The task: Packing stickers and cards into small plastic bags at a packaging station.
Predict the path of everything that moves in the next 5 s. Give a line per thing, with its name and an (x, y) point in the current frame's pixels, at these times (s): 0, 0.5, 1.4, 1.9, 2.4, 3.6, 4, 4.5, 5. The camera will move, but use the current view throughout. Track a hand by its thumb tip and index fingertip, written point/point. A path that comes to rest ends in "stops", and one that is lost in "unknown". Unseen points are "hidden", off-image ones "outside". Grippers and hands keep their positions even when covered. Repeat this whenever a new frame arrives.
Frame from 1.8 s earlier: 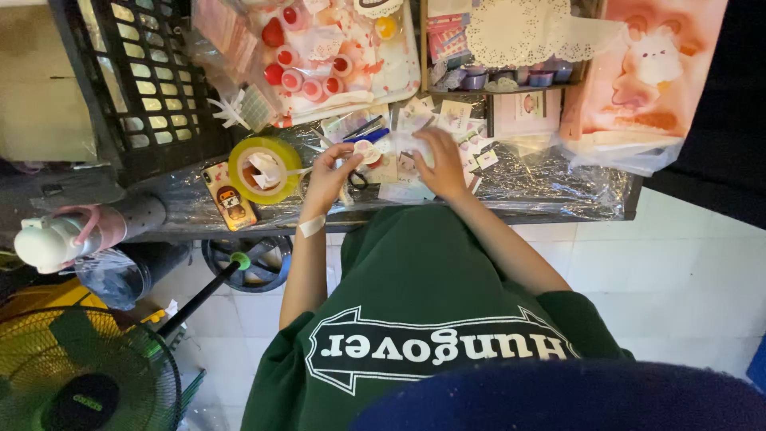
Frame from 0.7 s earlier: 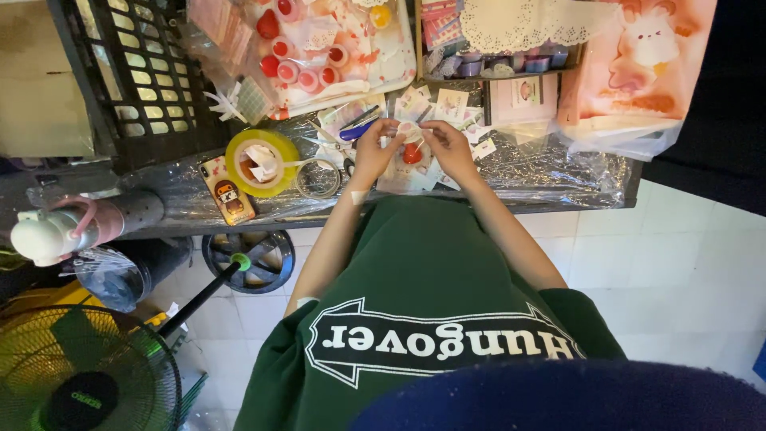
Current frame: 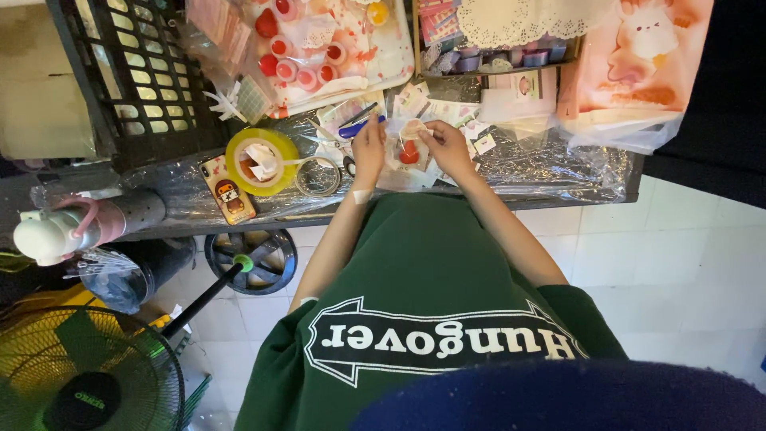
left hand: (374, 117)/(385, 135) (400, 141)/(395, 137) (400, 131)/(397, 134) (396, 127)/(385, 137) (406, 126)/(397, 122) (406, 126)/(401, 128) (403, 128)/(402, 126) (399, 130)/(398, 120) (397, 134)/(396, 123)
right hand: (421, 133)/(419, 130) (422, 133)/(422, 129) (428, 128)/(428, 130) (428, 132)/(430, 133) (427, 131)/(429, 131) (432, 132)/(435, 128) (430, 129)/(434, 125) (426, 128)/(430, 125) (428, 137)/(429, 132)

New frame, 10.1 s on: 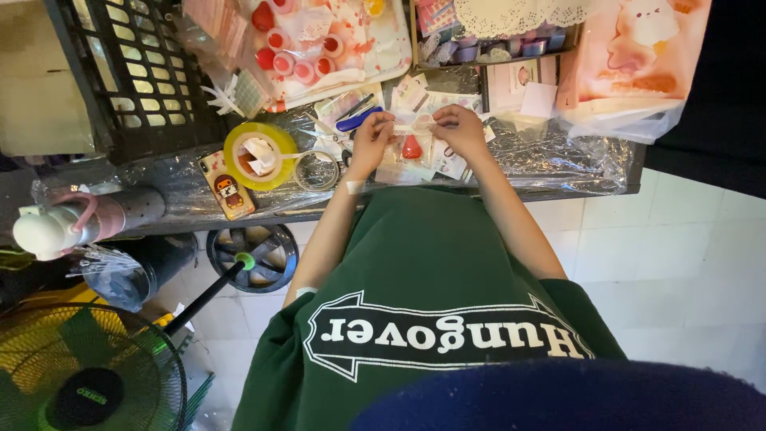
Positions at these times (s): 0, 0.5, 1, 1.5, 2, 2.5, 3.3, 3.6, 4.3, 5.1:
small clear plastic bag with red item: (410, 141) (412, 138) (409, 124) (406, 118) (411, 116) (410, 117) (408, 120) (409, 120) (410, 119) (407, 114)
round pale pink sticker: (423, 122) (422, 118) (420, 102) (413, 102) (411, 96) (407, 98) (406, 99) (406, 99) (369, 97) (317, 135)
blue stapler: (357, 119) (357, 119) (357, 119) (357, 119) (357, 119) (357, 119) (357, 119) (357, 119) (350, 116) (341, 113)
left hand: (390, 124)/(392, 119) (394, 127)/(392, 113) (390, 111)/(390, 101) (387, 106)/(386, 96) (393, 103)/(392, 94) (399, 107)/(396, 95) (398, 107)/(393, 97) (399, 108)/(394, 97) (365, 109)/(366, 104) (312, 142)/(296, 131)
right hand: (431, 127)/(436, 119) (431, 123)/(436, 114) (430, 109)/(436, 99) (424, 106)/(430, 97) (421, 103)/(427, 94) (418, 105)/(423, 96) (428, 102)/(425, 93) (430, 102)/(428, 93) (433, 109)/(432, 106) (353, 142)/(336, 112)

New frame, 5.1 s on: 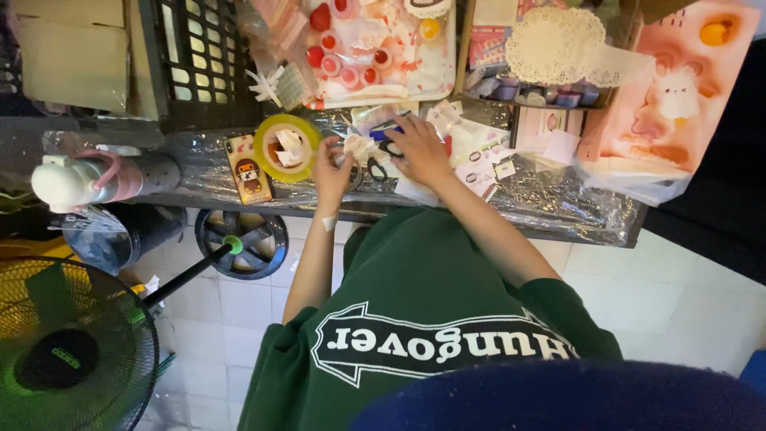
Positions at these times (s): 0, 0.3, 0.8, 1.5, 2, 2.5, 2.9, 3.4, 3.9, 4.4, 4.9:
small clear plastic bag with red item: (448, 144) (448, 144) (448, 144) (423, 151) (413, 158) (403, 165) (403, 163) (402, 164) (404, 161) (405, 154) (405, 146)
round pale pink sticker: (357, 147) (344, 139) hidden hidden hidden hidden hidden hidden hidden hidden hidden
blue stapler: (383, 132) (383, 125) (352, 124) (349, 118) stops
left hand: (351, 153)/(338, 140) (338, 144)/(327, 133) (342, 125)/(342, 118) (388, 142)/(388, 130) (406, 142)/(412, 144) (399, 157)/(400, 148) (396, 157)/(399, 150) (393, 162)/(396, 156) (396, 167)/(396, 158) (392, 145)/(377, 125) (401, 132)/(403, 126)
right hand: (395, 162)/(387, 132) (391, 155)/(392, 115) (373, 146)/(374, 120) (444, 137)/(454, 128) (415, 156)/(420, 151) (403, 161)/(410, 152) (405, 160)/(410, 150) (400, 166)/(408, 157) (398, 171)/(408, 158) (411, 156)/(419, 148) (425, 141)/(426, 134)

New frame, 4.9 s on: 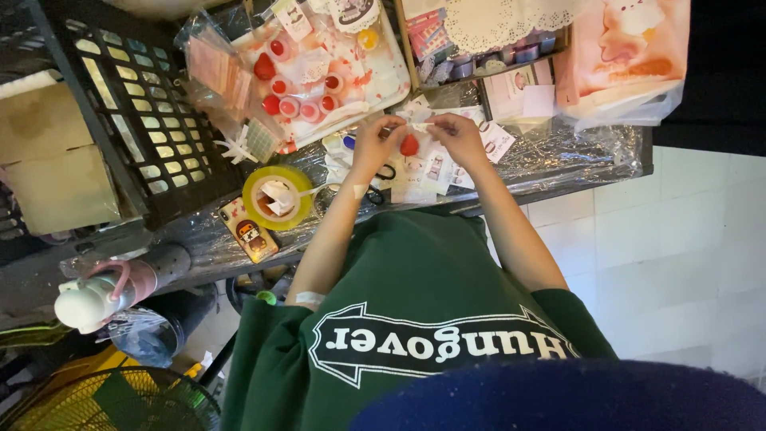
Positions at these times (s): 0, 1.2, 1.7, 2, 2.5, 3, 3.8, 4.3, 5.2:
small clear plastic bag with red item: (409, 140) (411, 143) (412, 148) (412, 149) (412, 151) (415, 153) (416, 161) (402, 161) (408, 165)
left hand: (404, 129)/(403, 123) (410, 130)/(409, 122) (415, 135)/(410, 131) (410, 134)/(409, 132) (409, 134)/(408, 129) (408, 140)/(406, 134) (411, 158)/(407, 146) (391, 157)/(387, 145) (401, 162)/(398, 152)
right hand: (429, 130)/(428, 122) (418, 127)/(422, 122) (419, 134)/(424, 130) (427, 133)/(431, 130) (427, 135)/(431, 131) (424, 140)/(430, 128) (417, 151)/(414, 148) (403, 150)/(404, 145) (407, 156)/(412, 146)

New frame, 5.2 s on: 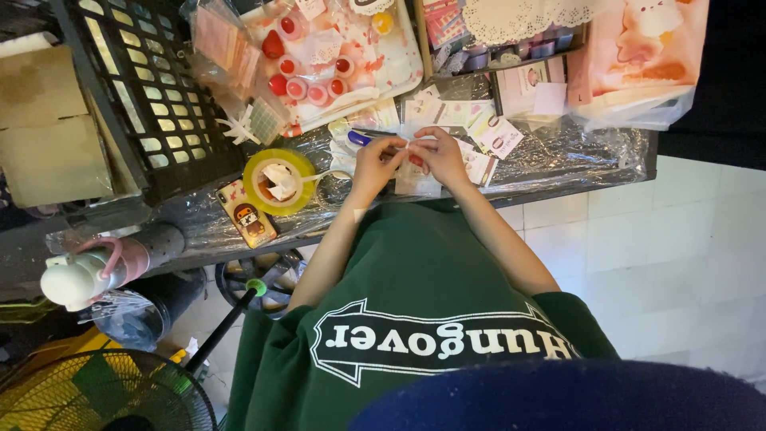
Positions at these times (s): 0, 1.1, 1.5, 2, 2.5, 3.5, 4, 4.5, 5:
left hand: (406, 153)/(403, 142) (405, 146)/(405, 142) (405, 147)/(406, 143) (410, 150)/(407, 145) (410, 151)/(407, 151) (392, 142)/(396, 143) (404, 147)/(402, 140) stops

